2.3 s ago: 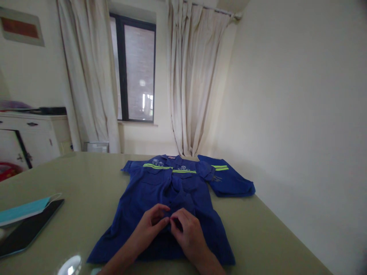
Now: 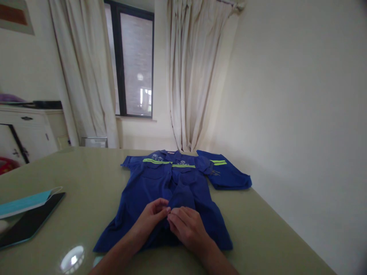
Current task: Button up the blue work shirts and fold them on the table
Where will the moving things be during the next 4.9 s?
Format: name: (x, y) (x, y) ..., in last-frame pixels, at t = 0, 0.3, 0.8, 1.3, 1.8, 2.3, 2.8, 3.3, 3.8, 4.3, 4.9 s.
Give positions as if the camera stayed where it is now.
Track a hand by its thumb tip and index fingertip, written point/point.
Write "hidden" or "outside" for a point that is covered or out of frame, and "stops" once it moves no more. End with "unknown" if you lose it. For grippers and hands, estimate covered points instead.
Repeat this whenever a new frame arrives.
left hand: (171, 208)/(169, 204) (171, 205)/(168, 202) (169, 203)/(167, 201) (169, 205)/(166, 204) (169, 219)/(169, 203) (162, 217)/(166, 219) (159, 216)/(163, 217) (163, 206)/(167, 209) (167, 211)/(171, 213) (169, 209)/(172, 211) (170, 211)/(174, 213)
right hand: (172, 219)/(166, 219) (171, 218)/(165, 218) (168, 215)/(170, 213) (169, 219)/(169, 213) (173, 210)/(170, 210) (175, 220)/(170, 214) (161, 225)/(167, 209) (174, 215)/(171, 208) (173, 211)/(173, 207) (177, 205)/(176, 206) (177, 209)/(176, 211)

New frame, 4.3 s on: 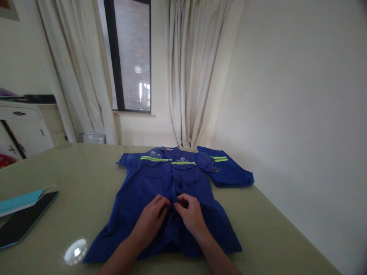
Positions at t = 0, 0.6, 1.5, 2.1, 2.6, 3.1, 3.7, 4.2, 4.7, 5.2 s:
left hand: (167, 208)/(171, 210) (169, 209)/(173, 211) (169, 204)/(170, 204) (169, 204)/(172, 206) (168, 201)/(170, 202) (167, 206)/(170, 205) (167, 206)/(170, 207) (166, 206)/(169, 209) (166, 200)/(167, 200) (168, 201)/(170, 202)
right hand: (176, 204)/(175, 204) (176, 208)/(175, 209) (173, 202)/(175, 204) (173, 205)/(174, 197) (172, 208)/(173, 200) (174, 204)/(171, 202) (175, 205)/(166, 203) (173, 209)/(164, 207) (172, 198)/(171, 198) (173, 201)/(169, 200)

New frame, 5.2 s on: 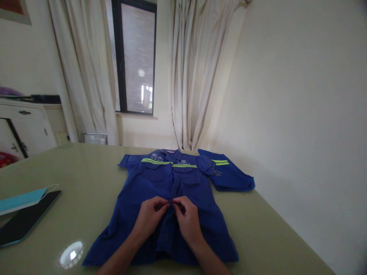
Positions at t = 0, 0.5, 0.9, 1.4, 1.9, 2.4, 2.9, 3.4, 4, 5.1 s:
blue short-sleeved work shirt: (170, 192) (169, 192) (169, 191) (170, 192) (170, 192) (170, 191) (170, 193) (169, 194) (166, 199) (169, 202)
left hand: (169, 204)/(171, 205) (171, 203)/(172, 209) (172, 203)/(169, 204) (171, 205)/(171, 202) (168, 206)/(171, 208) (172, 203)/(168, 205) (171, 211)/(176, 211) (160, 201)/(167, 197) unknown
right hand: (175, 204)/(170, 203) (175, 207)/(168, 203) (175, 206)/(169, 202) (176, 205)/(172, 204) (175, 207)/(170, 204) (176, 205)/(169, 206) (173, 206)/(174, 209) (177, 216)/(169, 212) (176, 199)/(173, 197) (174, 197)/(171, 193)

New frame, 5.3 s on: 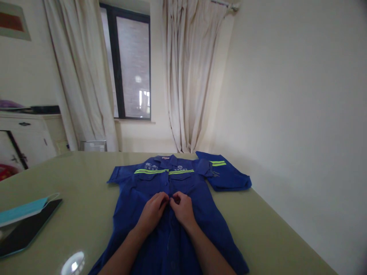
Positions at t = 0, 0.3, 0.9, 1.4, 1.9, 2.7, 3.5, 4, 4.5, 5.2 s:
blue short-sleeved work shirt: (168, 205) (168, 204) (168, 205) (168, 204) (168, 205) (168, 204) (164, 212) (167, 210) (166, 212) (165, 212)
left hand: (166, 201)/(169, 202) (166, 202)/(169, 203) (167, 201)/(169, 205) (164, 199)/(166, 197) (167, 197)/(164, 194) (164, 195)/(166, 200) (155, 206)/(158, 202) (163, 195)/(164, 196) (164, 196)/(167, 197) (162, 192)/(165, 194)
right hand: (172, 199)/(171, 200) (172, 201)/(170, 201) (172, 201)/(170, 200) (171, 200)/(168, 201) (171, 199)/(168, 201) (174, 195)/(170, 195) (173, 192)/(172, 190) (170, 193)/(169, 191) (170, 192)/(170, 192) (168, 190)/(163, 194)

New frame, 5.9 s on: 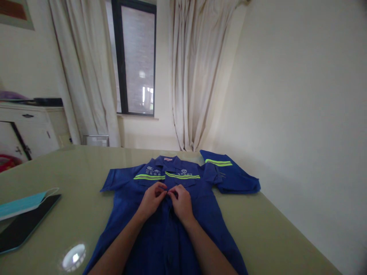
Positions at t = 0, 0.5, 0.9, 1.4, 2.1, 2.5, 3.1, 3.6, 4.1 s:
blue short-sleeved work shirt: (168, 214) (167, 214) (167, 214) (167, 217) (167, 227) (169, 220) stops
left hand: (167, 192)/(167, 189) (165, 195)/(169, 193) (167, 196)/(170, 195) (160, 192)/(164, 184) (163, 203)/(164, 198) (170, 193)/(171, 193) (169, 191)/(170, 188) (168, 189)/(171, 188) (167, 188)/(172, 186)
right hand: (171, 192)/(168, 194) (172, 195)/(168, 197) (172, 192)/(170, 194) (171, 193)/(167, 194) (174, 188)/(172, 188) (180, 183)/(177, 183) (175, 189)/(174, 189) (174, 187)/(172, 190) (172, 188)/(171, 187)

